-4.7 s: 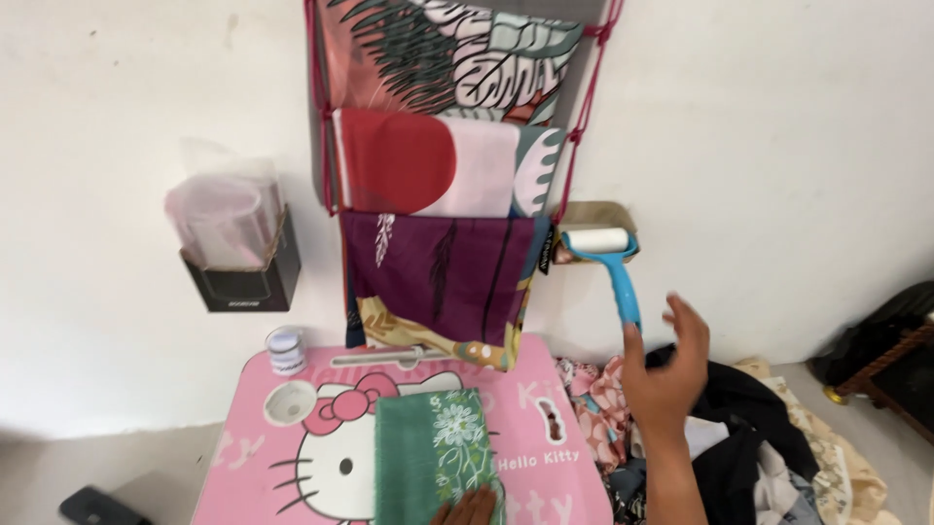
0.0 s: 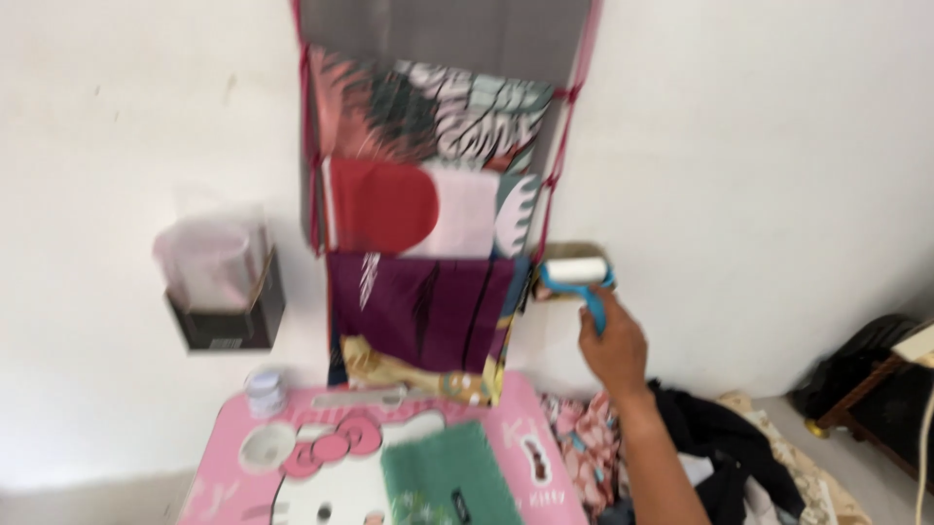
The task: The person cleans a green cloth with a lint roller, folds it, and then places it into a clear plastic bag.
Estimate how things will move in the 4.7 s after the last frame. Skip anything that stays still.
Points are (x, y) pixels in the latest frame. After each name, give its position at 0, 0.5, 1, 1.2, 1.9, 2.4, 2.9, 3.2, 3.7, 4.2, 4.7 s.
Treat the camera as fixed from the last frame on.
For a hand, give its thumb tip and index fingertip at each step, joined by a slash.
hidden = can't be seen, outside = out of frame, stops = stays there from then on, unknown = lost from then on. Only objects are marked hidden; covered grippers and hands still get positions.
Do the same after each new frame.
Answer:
green floral cloth: (447, 481) (447, 481) (447, 481) (447, 481) (407, 503) (388, 498) (383, 508) (374, 504) (386, 503) outside outside
right hand: (585, 315)/(593, 291) (584, 365)/(598, 340) outside outside (477, 518)/outside (465, 497)/(474, 484) (461, 508)/(476, 482) (448, 503)/(469, 462) (413, 522)/(422, 473) outside/(432, 495) outside

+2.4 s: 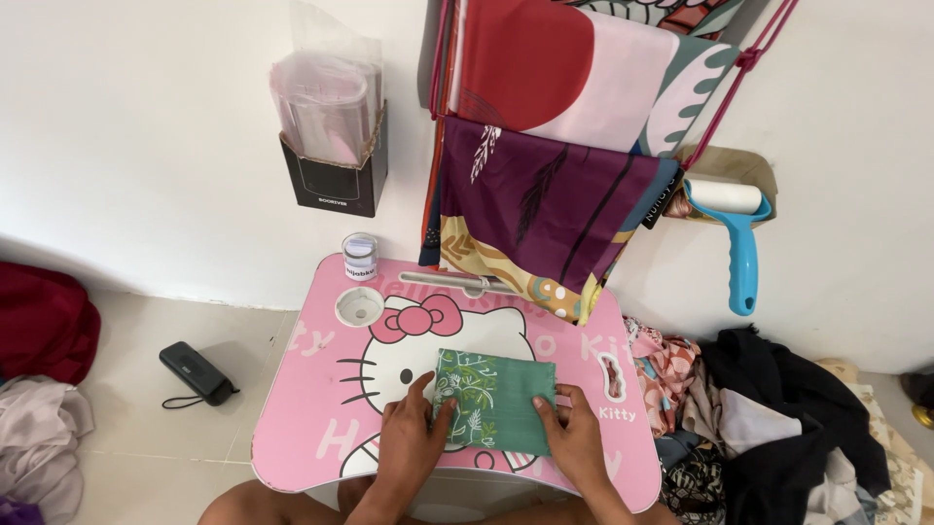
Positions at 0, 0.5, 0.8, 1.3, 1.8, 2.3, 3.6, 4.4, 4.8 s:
green floral cloth: (493, 403) (477, 407) (472, 405) (475, 397) (488, 426) (499, 455) (498, 388) stops
left hand: (451, 404)/(431, 374) (447, 403)/(427, 390) (452, 404)/(429, 376) (477, 406)/(457, 363) (481, 484)/(458, 386) (426, 461)/(453, 427) (356, 234)/(355, 234) stops
right hand: (538, 403)/(549, 393) (532, 411)/(551, 392) (524, 406)/(554, 375) (485, 412)/(499, 370) (496, 484)/(507, 393) (556, 471)/(532, 435) (591, 390)/(591, 380) (586, 399)/(595, 384) (585, 398)/(593, 383)

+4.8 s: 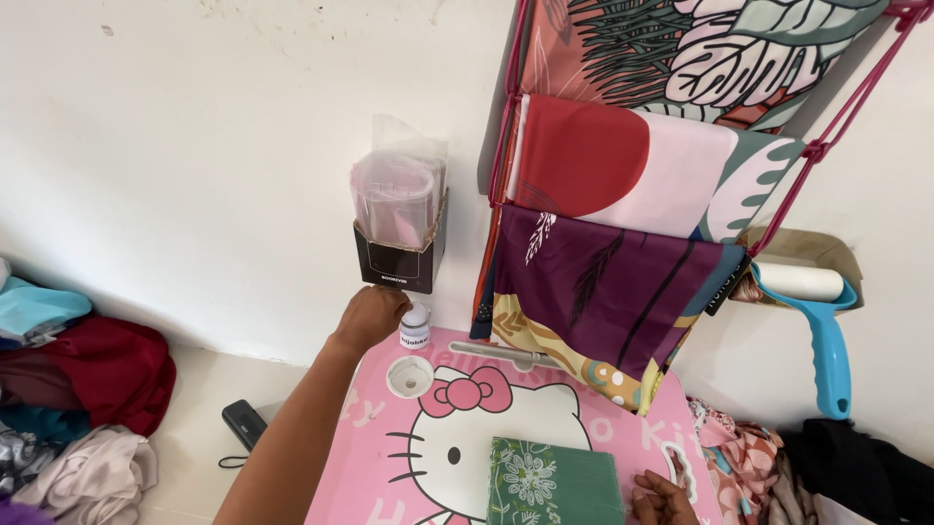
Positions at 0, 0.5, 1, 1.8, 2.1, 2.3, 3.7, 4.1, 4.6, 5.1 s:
green floral cloth: (555, 486) (555, 486) (555, 486) (555, 486) (555, 486) (555, 486) outside outside outside outside
white brand label card: hidden (437, 339) (553, 505) (544, 480) (542, 483) (539, 503) outside hidden hidden hidden
left hand: (404, 306)/(400, 311) (419, 354)/(436, 338) (526, 506)/(553, 497) outside outside outside outside outside/(503, 512) (496, 500)/(486, 493) (499, 512)/(473, 487)
right hand: (639, 495)/(649, 478) (659, 497)/(662, 483) (566, 500)/(577, 451) (553, 482)/(557, 462) (549, 485)/(553, 464) (549, 505)/(549, 482) outside outside (543, 503)/(539, 495) (542, 515)/(539, 491)

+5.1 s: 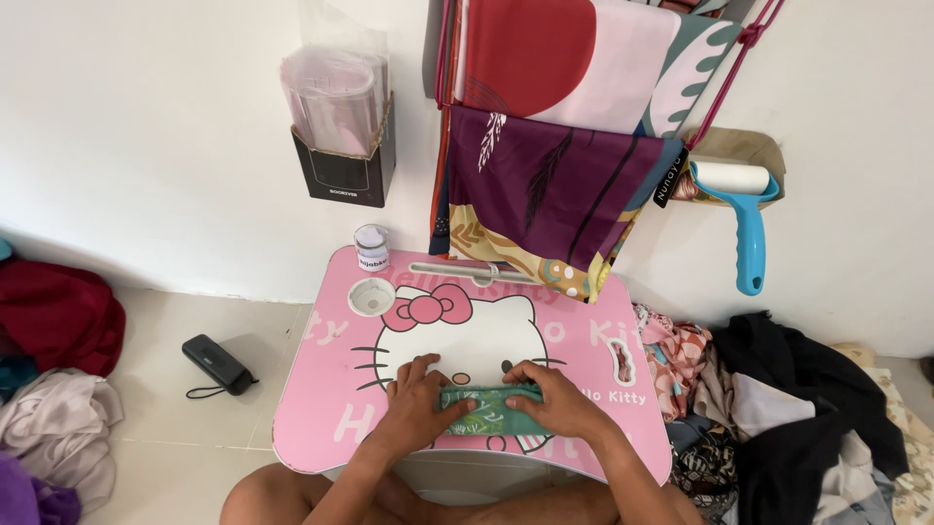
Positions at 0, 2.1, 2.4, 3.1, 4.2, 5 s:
green floral cloth: (490, 410) hidden (558, 397) (567, 405) (547, 386) (520, 412)
clear plastic bag: hidden outside (449, 47) (446, 385) (423, 400) (423, 420)
left hand: (472, 406)/(448, 390) outside (473, 192)/(471, 172) (483, 437)/(456, 445) (483, 407)/(490, 392) (500, 507)/(479, 466)

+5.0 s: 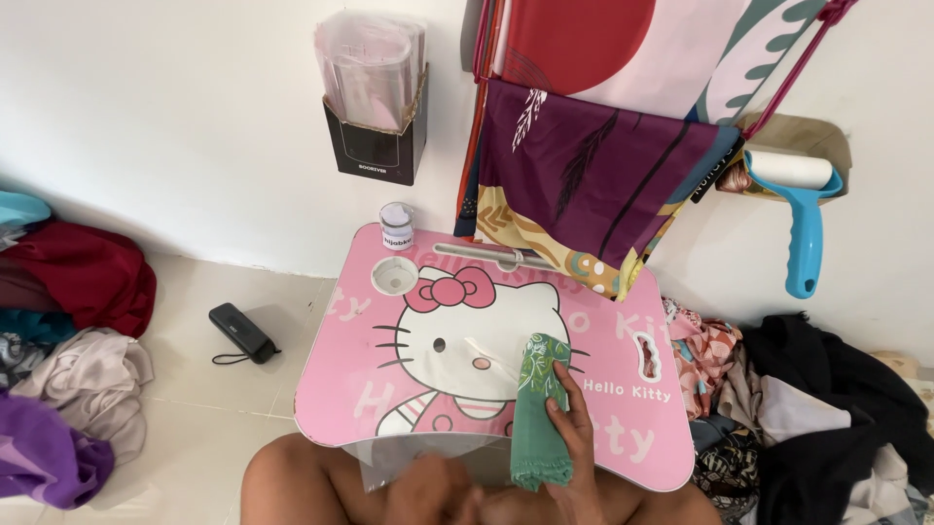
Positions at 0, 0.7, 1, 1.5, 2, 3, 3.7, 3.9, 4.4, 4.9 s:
green floral cloth: (541, 411) (536, 440) (547, 425) (557, 452) (557, 479) (595, 471) (599, 474) (592, 472) (578, 479) (512, 412)
clear plastic bag: (438, 408) (439, 406) (463, 392) (472, 372) (493, 373) (497, 372) (500, 364) (504, 370) (484, 392) (472, 388)
left hand: (512, 502)/(492, 458) (477, 461)/(482, 474) (458, 441)/(459, 445) (464, 404)/(478, 411) (472, 418)/(483, 405) (496, 393)/(507, 349) (506, 374)/(500, 345) (503, 378)/(505, 354) (427, 457)/(363, 442) (458, 449)/(394, 425)
right hand: (546, 405)/(555, 366) (548, 430)/(552, 389) (556, 419)/(570, 379) (567, 454)/(581, 411) (558, 510)/(565, 463) (602, 493)/(614, 448) (600, 483)/(613, 439) (599, 484)/(613, 440) (592, 495)/(602, 442) (512, 407)/(519, 367)

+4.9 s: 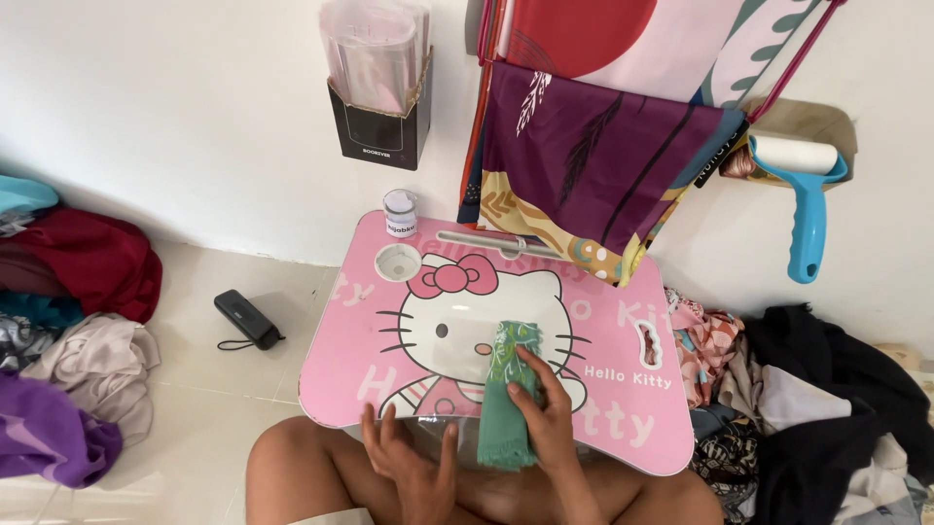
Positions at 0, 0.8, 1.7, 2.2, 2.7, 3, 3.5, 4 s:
green floral cloth: (509, 395) (519, 364) (554, 456) (559, 471) (540, 472) (530, 472) (520, 471) (521, 450)
clear plastic bag: (470, 372) (488, 418) (477, 406) (476, 403) (478, 394) (474, 416) (489, 372) (491, 371)
left hand: (456, 432)/(392, 408) (468, 438)/(477, 438) (485, 407)/(487, 402) (483, 409)/(486, 396) (476, 406)/(496, 406) (506, 424)/(515, 411) (504, 424)/(517, 428) (516, 442)/(531, 425)
right hand: (509, 390)/(516, 351) (516, 359)/(509, 320) (558, 466)/(561, 418) (560, 501)/(565, 448) (540, 493)/(537, 446) (533, 497)/(526, 449) (524, 506)/(538, 430) (552, 499)/(555, 460)

